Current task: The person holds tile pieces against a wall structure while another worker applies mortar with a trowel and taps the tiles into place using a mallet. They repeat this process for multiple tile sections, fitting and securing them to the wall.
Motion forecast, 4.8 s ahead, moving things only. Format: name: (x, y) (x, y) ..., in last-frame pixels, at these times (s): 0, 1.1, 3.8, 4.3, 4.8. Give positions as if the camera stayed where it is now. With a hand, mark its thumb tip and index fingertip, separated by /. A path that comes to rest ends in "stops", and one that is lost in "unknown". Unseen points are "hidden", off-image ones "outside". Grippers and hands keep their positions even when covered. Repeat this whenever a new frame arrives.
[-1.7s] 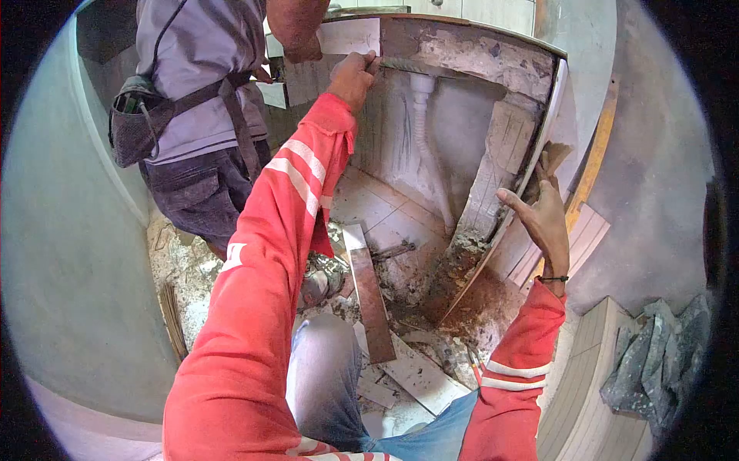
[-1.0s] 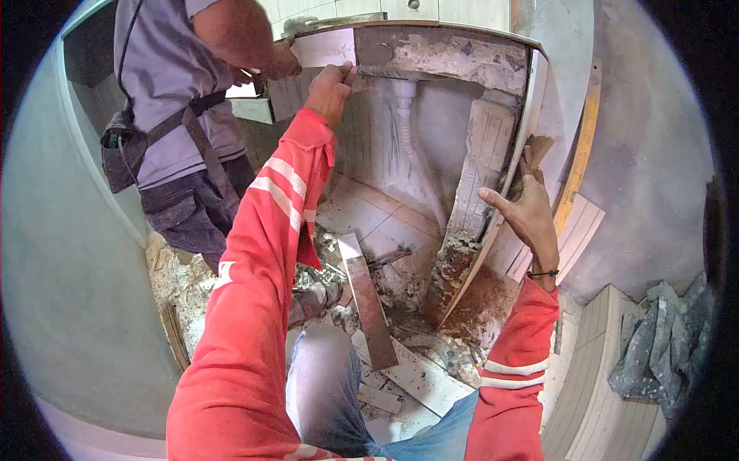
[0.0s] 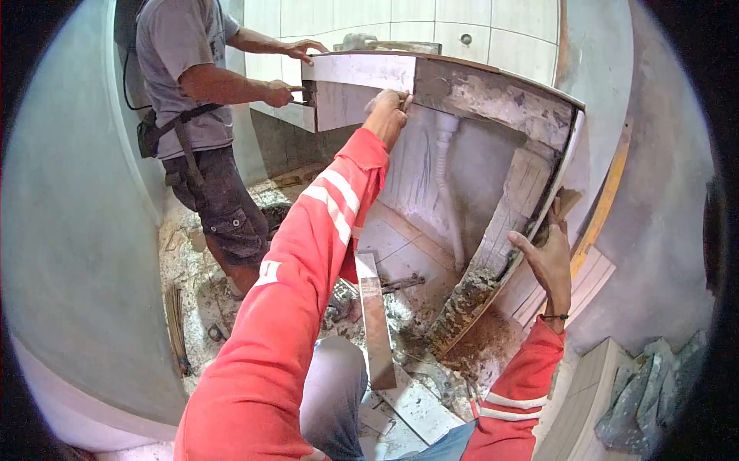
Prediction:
small brown tile shard: (566, 203) (568, 205) (432, 369) (436, 372) (440, 375)
left hand: (404, 90)/(400, 90) (401, 90)/(399, 88) (368, 93)/(378, 101) unknown
right hand: (512, 235)/(545, 203) (509, 235)/(548, 201) (434, 357)/(432, 349) unknown

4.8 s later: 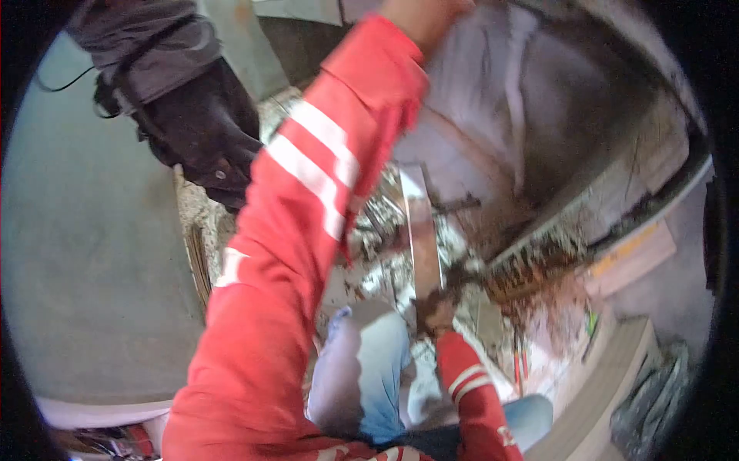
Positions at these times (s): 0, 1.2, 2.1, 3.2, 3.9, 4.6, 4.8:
long white tile strip with brown back: (425, 254) (429, 255) (427, 259) (412, 187) (332, 55) hidden hidden
left hand: outside outside (546, 214)/(546, 195) (391, 113)/(376, 102) (338, 46)/(302, 22) unknown
right hand: (410, 303)/(433, 289) (424, 306)/(442, 288) (427, 308)/(444, 293) (408, 230)/(402, 202) (524, 359)/(538, 343) unknown

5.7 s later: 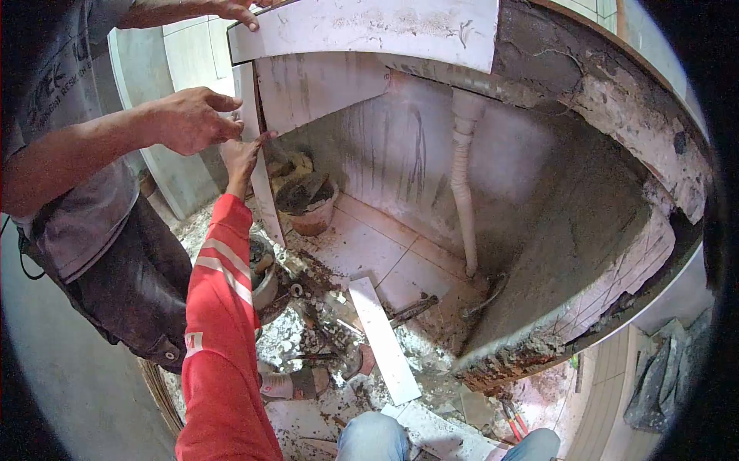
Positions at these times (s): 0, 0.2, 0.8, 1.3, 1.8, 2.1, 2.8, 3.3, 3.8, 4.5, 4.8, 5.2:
long white tile strip with brown back: (254, 156) (255, 156) (256, 156) (256, 154) (256, 154) (255, 153) (254, 151) (255, 152) (254, 183) (397, 320) (462, 338) (518, 351)
left hand: (272, 131)/(241, 118) (274, 131)/(245, 117) (272, 131)/(237, 110) (268, 133)/(236, 115) (272, 131)/(237, 113) (272, 129)/(240, 110) (272, 132)/(237, 116) (269, 139)/(239, 120) (274, 159)/(236, 139) (440, 339)/(353, 292) (466, 411)/(417, 374) (499, 457)/(502, 446)
right hand: outside/(556, 459) outside/(555, 458) outside/(554, 457) outside/(555, 457) outside/(555, 458) outside/(555, 459) outside outside outside/(559, 457) (413, 368)/(422, 351) (476, 370)/(473, 361) (526, 370)/(519, 364)

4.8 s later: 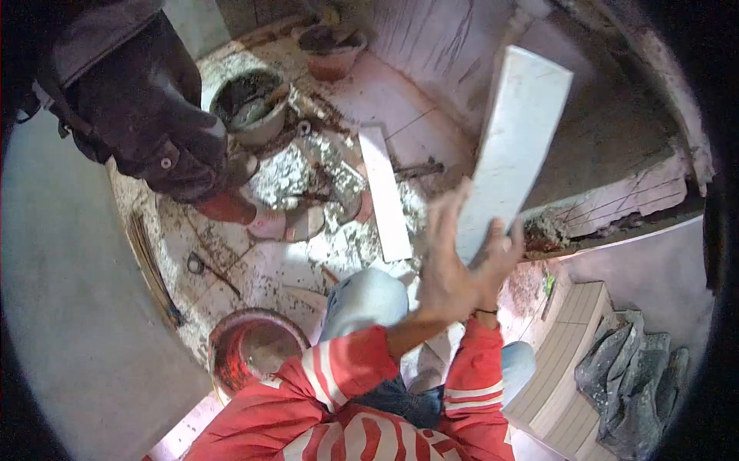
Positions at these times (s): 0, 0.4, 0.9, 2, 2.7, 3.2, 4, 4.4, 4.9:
long white tile strip with brown back: (502, 173) (548, 208) (536, 213) (451, 148) (454, 158) (457, 166) (458, 189) stops
left hand: (503, 244)/(464, 186) (518, 317)/(525, 303) (304, 275)/(295, 255) (248, 286)/(239, 272) (378, 316)/(377, 299) (371, 313)/(366, 302) (415, 272)/(411, 245) (420, 271)/(415, 239) (420, 265)/(412, 232)
right hand: (500, 219)/(496, 212) (554, 229)/(544, 225) (535, 245)/(526, 246) (461, 191)/(458, 211) (463, 194)/(460, 220) (465, 200)/(460, 224) (466, 217)/(458, 226) (466, 216)/(460, 236) (467, 219)/(459, 227)

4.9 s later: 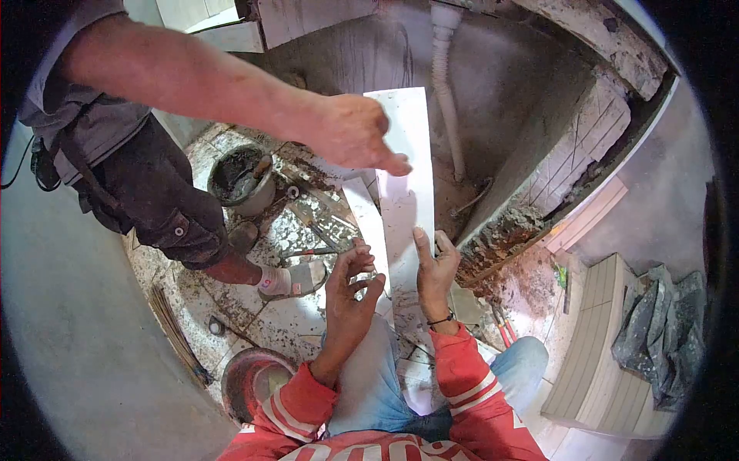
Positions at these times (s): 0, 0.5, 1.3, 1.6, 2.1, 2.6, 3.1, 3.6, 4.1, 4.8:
long white tile strip with brown back: (406, 207) (403, 211) (394, 223) (387, 218) (400, 222) (405, 209) (386, 199) (368, 191) (404, 178) (305, 107)
left hand: (382, 278)/(369, 252) (379, 261)/(364, 236) (360, 198)/(372, 202) (359, 203)/(372, 214) (376, 204)/(388, 205) (396, 211)/(392, 200) (413, 224)/(366, 189) (399, 207)/(360, 179) (401, 168)/(355, 138) (320, 178)/(305, 162)
right hand: (417, 230)/(418, 240) (416, 234)/(415, 239) (404, 245)/(409, 257) (401, 250)/(404, 256) (429, 197)/(424, 189) (423, 198)/(418, 197) (394, 176)/(397, 166) (377, 232)/(381, 212) (394, 205)/(401, 187) (304, 107)/(316, 96)

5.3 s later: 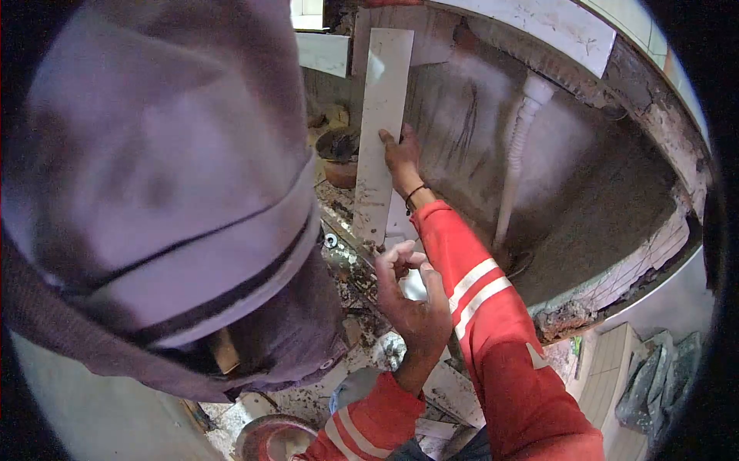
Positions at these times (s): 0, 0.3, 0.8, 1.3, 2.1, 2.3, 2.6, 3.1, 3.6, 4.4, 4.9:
long white tile strip with brown back: (380, 136) (376, 133) (425, 187) (462, 208) (386, 118) (373, 111) (369, 106) (362, 99) (363, 96) stops
left hand: (425, 264)/(414, 245) (420, 260)/(406, 242) (408, 252)/(391, 237) (469, 272)/(439, 241) (366, 218)/(383, 225) (354, 193)/(368, 196) (359, 179)/(365, 183) (364, 174)/(365, 178) (362, 175)/(363, 177) (369, 185)/(360, 177) (371, 194)/(358, 179)
right hand: (380, 130)/(391, 124) (376, 130)/(386, 122) (432, 170)/(423, 171) (469, 197)/(464, 183) (388, 101)/(400, 101) (373, 96)/(391, 91) (371, 88)/(396, 84) (362, 83)/(376, 74) (363, 80)/(384, 72) (344, 43)/(389, 40) (345, 43)/(390, 44)

